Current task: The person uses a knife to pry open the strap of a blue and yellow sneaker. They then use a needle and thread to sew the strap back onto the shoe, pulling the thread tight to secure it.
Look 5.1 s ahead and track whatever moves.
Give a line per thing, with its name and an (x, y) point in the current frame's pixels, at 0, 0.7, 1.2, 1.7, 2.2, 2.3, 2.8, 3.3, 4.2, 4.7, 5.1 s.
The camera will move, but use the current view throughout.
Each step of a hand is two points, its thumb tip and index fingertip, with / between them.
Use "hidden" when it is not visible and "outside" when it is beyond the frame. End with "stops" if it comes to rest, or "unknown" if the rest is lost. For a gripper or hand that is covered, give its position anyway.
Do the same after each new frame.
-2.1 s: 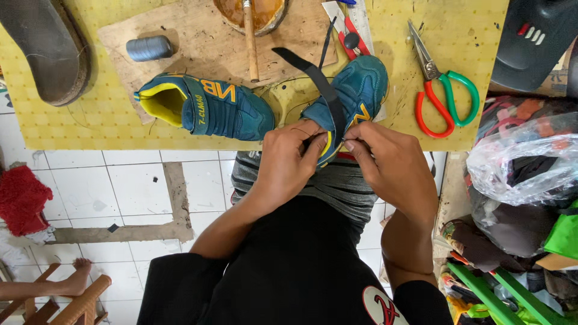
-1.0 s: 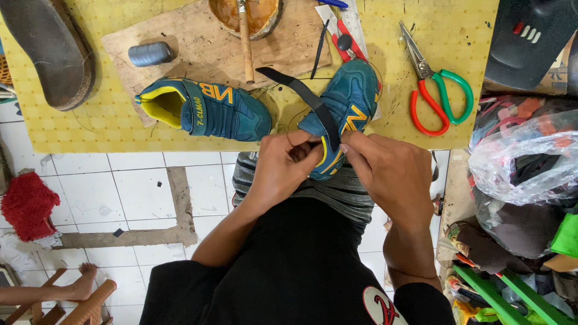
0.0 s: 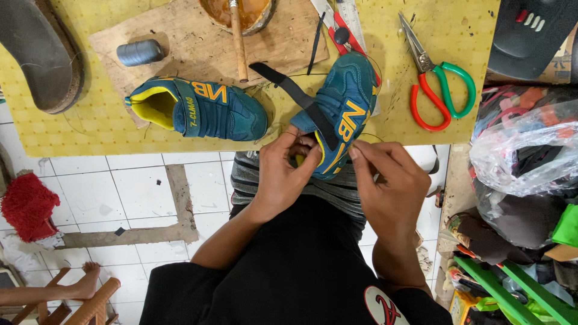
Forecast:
blue and yellow sneaker with black strap: (339, 110) (339, 109) (335, 110) (336, 109) (338, 110) (337, 110) (329, 108) (327, 109) stops
stitching awl needle: (352, 147) (350, 144) (345, 138) (353, 150) (352, 149) (352, 149) (351, 149) hidden hidden hidden hidden
dark sewing thread: (291, 135) (291, 134) (301, 142) (303, 143) (370, 143) (373, 143) (281, 146) (285, 146) (276, 146) (275, 149) (285, 151)
left hand: (316, 146)/(310, 117) (317, 144)/(318, 135) (323, 148)/(328, 139) (327, 151)/(327, 149) (326, 151)/(320, 143) (323, 153)/(321, 144) (305, 147)/(305, 160) (292, 146)/(302, 153) (303, 151)/(305, 154) (300, 154)/(302, 159) (321, 159)/(318, 156)
right hand: (356, 146)/(352, 144) (350, 143)/(346, 140) (345, 139)/(346, 130) (347, 139)/(348, 140) (403, 150)/(410, 153) (411, 153)/(414, 151) (340, 140)/(343, 125) (336, 142)/(335, 143) (322, 156)/(322, 156) (322, 157)/(321, 158) (381, 153)/(390, 126)

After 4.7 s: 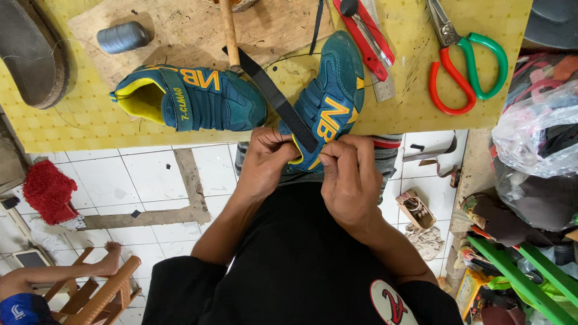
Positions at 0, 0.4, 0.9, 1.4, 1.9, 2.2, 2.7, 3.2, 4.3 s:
blue and yellow sneaker with black strap: (328, 99) (330, 96) (328, 94) (333, 96) (334, 96) (334, 97) (335, 98) (342, 103) (346, 99)
stitching awl needle: hidden hidden (334, 163) (339, 156) (340, 157) (340, 157) (341, 158) (361, 177) hidden
dark sewing thread: (275, 141) (287, 142) (286, 148) (283, 148) (282, 149) (282, 150) (282, 150) (293, 162) (303, 147)
left hand: (303, 144)/(306, 150) (326, 150)/(323, 146) (325, 151)/(310, 168) (326, 154)/(319, 160) (325, 156)/(316, 161) (325, 155)/(316, 162) (327, 158)/(315, 163) (331, 159)/(327, 159) (323, 145)/(326, 142)
right hand: (326, 150)/(325, 151) (393, 146)/(405, 115) (345, 174)/(330, 152) (347, 158)/(334, 146) (349, 159)/(335, 147) (348, 159)/(333, 148) (350, 158)/(336, 148) (355, 161)/(343, 156) (358, 140)/(354, 137)

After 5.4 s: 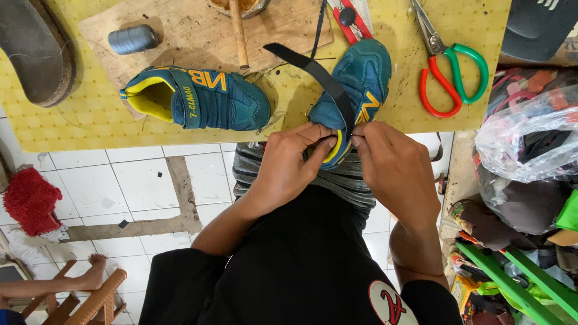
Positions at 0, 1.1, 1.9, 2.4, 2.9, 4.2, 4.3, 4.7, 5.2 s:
blue and yellow sneaker with black strap: (350, 99) (342, 101) (346, 101) (346, 101) (338, 100) (333, 95) (331, 96) stops
dark sewing thread: (305, 136) (357, 132) (293, 140) (293, 143) (284, 143) (275, 129) stops
left hand: (335, 139)/(339, 130) (319, 137)/(322, 135) (314, 133)/(310, 148) (316, 136)/(302, 156) (308, 132)/(301, 151) (316, 140)/(314, 147) (313, 139)/(312, 147) (302, 139)/(307, 144) (294, 140)/(307, 144)
right hand: (355, 136)/(356, 134) (384, 133)/(374, 136) (348, 181)/(342, 160) (355, 172)/(348, 148) (445, 148)/(458, 132) (327, 140)/(325, 138) stops

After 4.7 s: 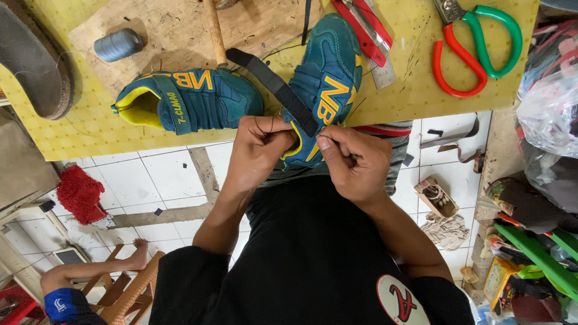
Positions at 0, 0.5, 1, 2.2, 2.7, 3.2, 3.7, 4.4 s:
blue and yellow sneaker with black strap: (324, 88) (324, 89) (326, 90) (335, 101) (337, 102) (337, 101) (344, 101) (343, 97)
dark sewing thread: (264, 126) (265, 130) (260, 131) (265, 133) (266, 134) (266, 135) (273, 141) (289, 147)
left hand: (298, 134)/(303, 140) (291, 134)/(303, 139) (309, 135)/(304, 129) (314, 148)/(310, 136) (316, 149)/(311, 138) (316, 149)/(312, 140) (321, 150)/(319, 141) (326, 155)/(329, 145)
right hand: (320, 133)/(315, 134) (318, 136)/(314, 135) (366, 132)/(364, 112) (331, 143)/(320, 139) (333, 144)/(319, 141) (334, 144)/(320, 139) (339, 145)/(327, 142) (341, 147)/(340, 144)

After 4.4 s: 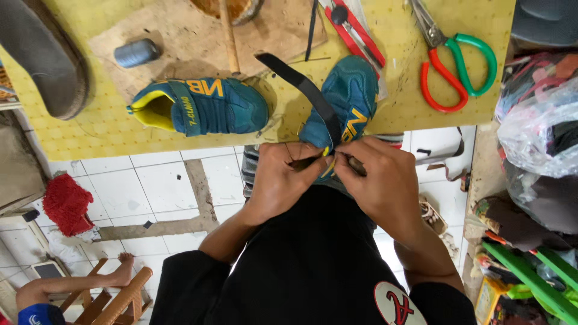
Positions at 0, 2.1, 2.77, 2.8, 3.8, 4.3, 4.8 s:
blue and yellow sneaker with black strap: (341, 110) (350, 76) (361, 107) (361, 112) (353, 116) stops
dark sewing thread: (291, 153) hidden hidden hidden hidden (292, 151) (299, 142)
left hand: (325, 162)/(327, 153) (308, 116)/(308, 111) (344, 140)/(349, 141) (344, 139)/(348, 143) (331, 154)/(331, 154) (326, 151)/(327, 146) (327, 152)/(319, 153)

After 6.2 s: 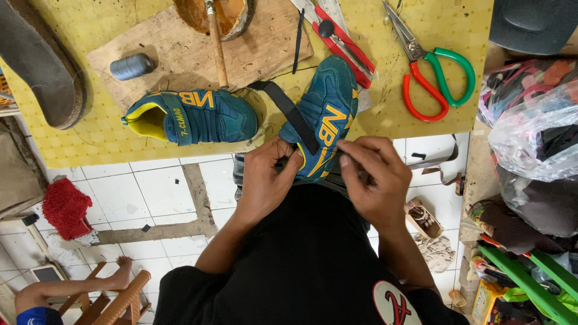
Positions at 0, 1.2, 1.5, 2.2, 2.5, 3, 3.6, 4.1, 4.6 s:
stitching awl needle: (350, 162) hidden hidden hidden hidden hidden (329, 171) stops
dark sewing thread: (278, 149) (264, 154) (264, 153) (268, 153) (262, 157) (266, 154) stops
left hand: (298, 149)/(291, 171) (302, 159)/(300, 169) (305, 159)/(299, 173) (298, 160)/(304, 168) (297, 164)/(298, 158) (297, 158)/(303, 156) (309, 168)/(303, 156) stops
right hand: (342, 154)/(338, 141) (314, 160)/(314, 158) (313, 162)/(314, 160) (314, 158)/(316, 157) (324, 156)/(324, 152) (326, 187)/(313, 171) (320, 162)/(310, 155) stops

